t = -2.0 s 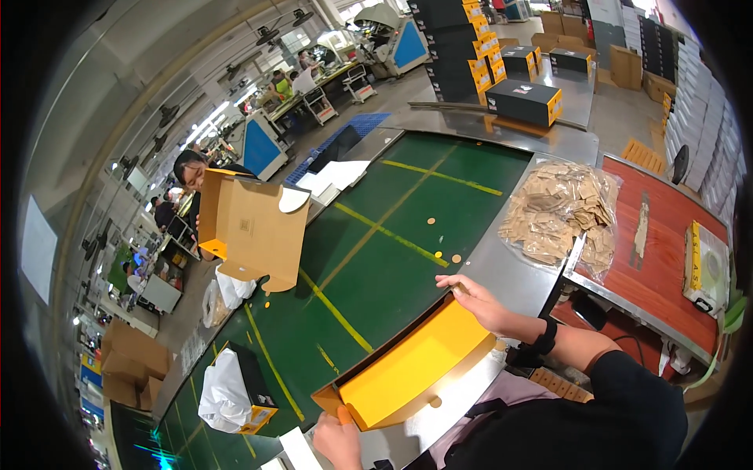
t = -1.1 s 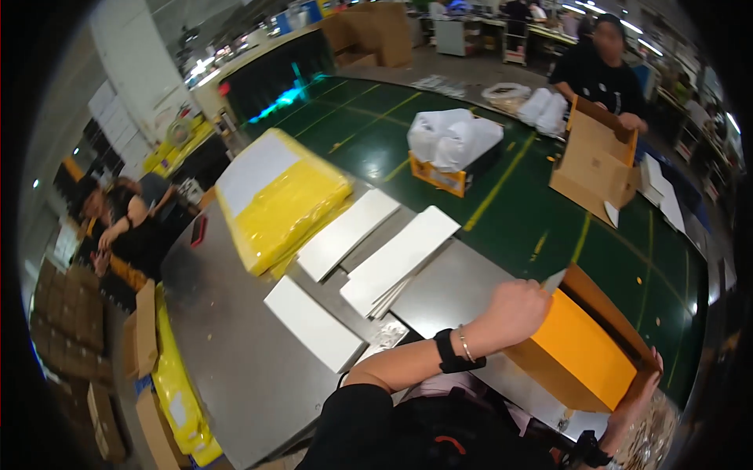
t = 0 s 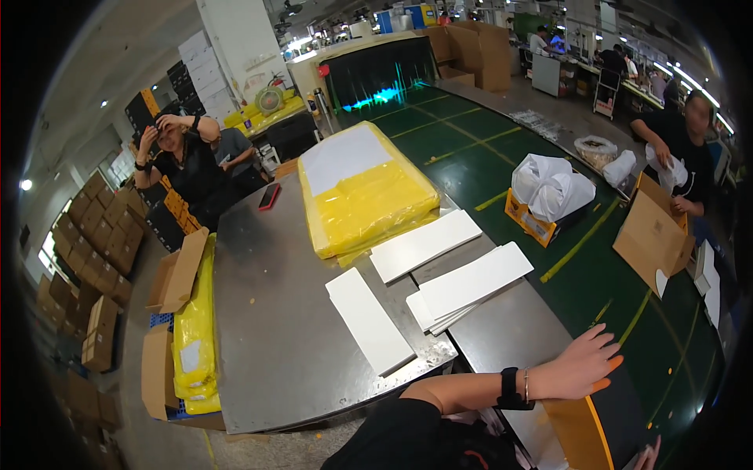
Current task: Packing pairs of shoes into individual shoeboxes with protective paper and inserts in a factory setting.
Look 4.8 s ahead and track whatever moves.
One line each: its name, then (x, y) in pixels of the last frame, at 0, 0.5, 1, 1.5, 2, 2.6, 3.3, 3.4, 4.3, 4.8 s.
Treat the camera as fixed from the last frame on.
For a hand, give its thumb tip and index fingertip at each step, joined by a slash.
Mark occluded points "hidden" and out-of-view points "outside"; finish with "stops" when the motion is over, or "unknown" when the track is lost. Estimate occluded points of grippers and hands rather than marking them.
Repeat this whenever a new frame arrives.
black and orange shoebox: (600, 425) (598, 421) (597, 408) (589, 398) (597, 392) stops
left hand: (605, 387)/(614, 358) (605, 386)/(613, 362) (602, 390)/(611, 370) (456, 427)/(462, 415) (454, 443)/(467, 427) (448, 441)/(461, 424) (462, 434)/(467, 423) (463, 433)/(469, 422) (471, 449)/(471, 438) (472, 441)/(471, 436)

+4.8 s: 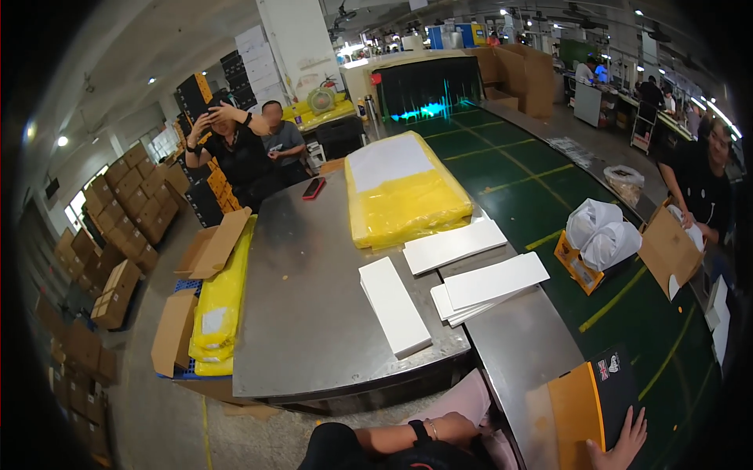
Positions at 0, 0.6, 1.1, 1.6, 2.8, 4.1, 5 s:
left hand: (468, 442)/(468, 438) (466, 442)/(468, 436) (467, 440)/(465, 437) (459, 442)/(464, 436) (458, 344)/(463, 325) (424, 310)/(416, 301) (423, 307)/(416, 299)

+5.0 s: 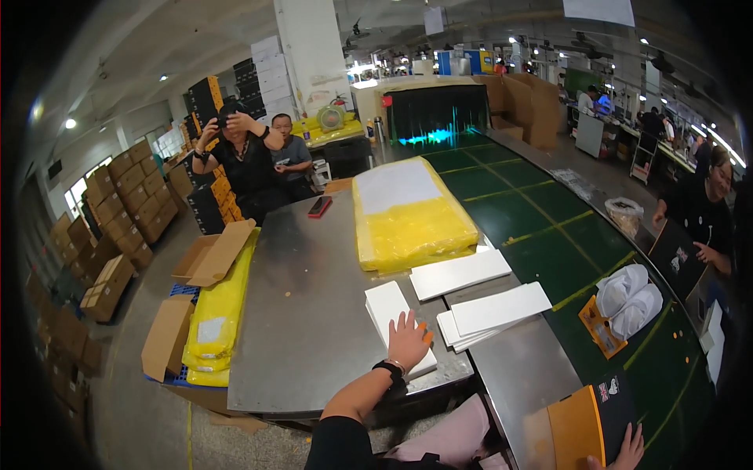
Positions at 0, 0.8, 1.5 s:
left hand: (430, 334)/(422, 326) (429, 334)/(422, 325) (414, 330)/(408, 322)

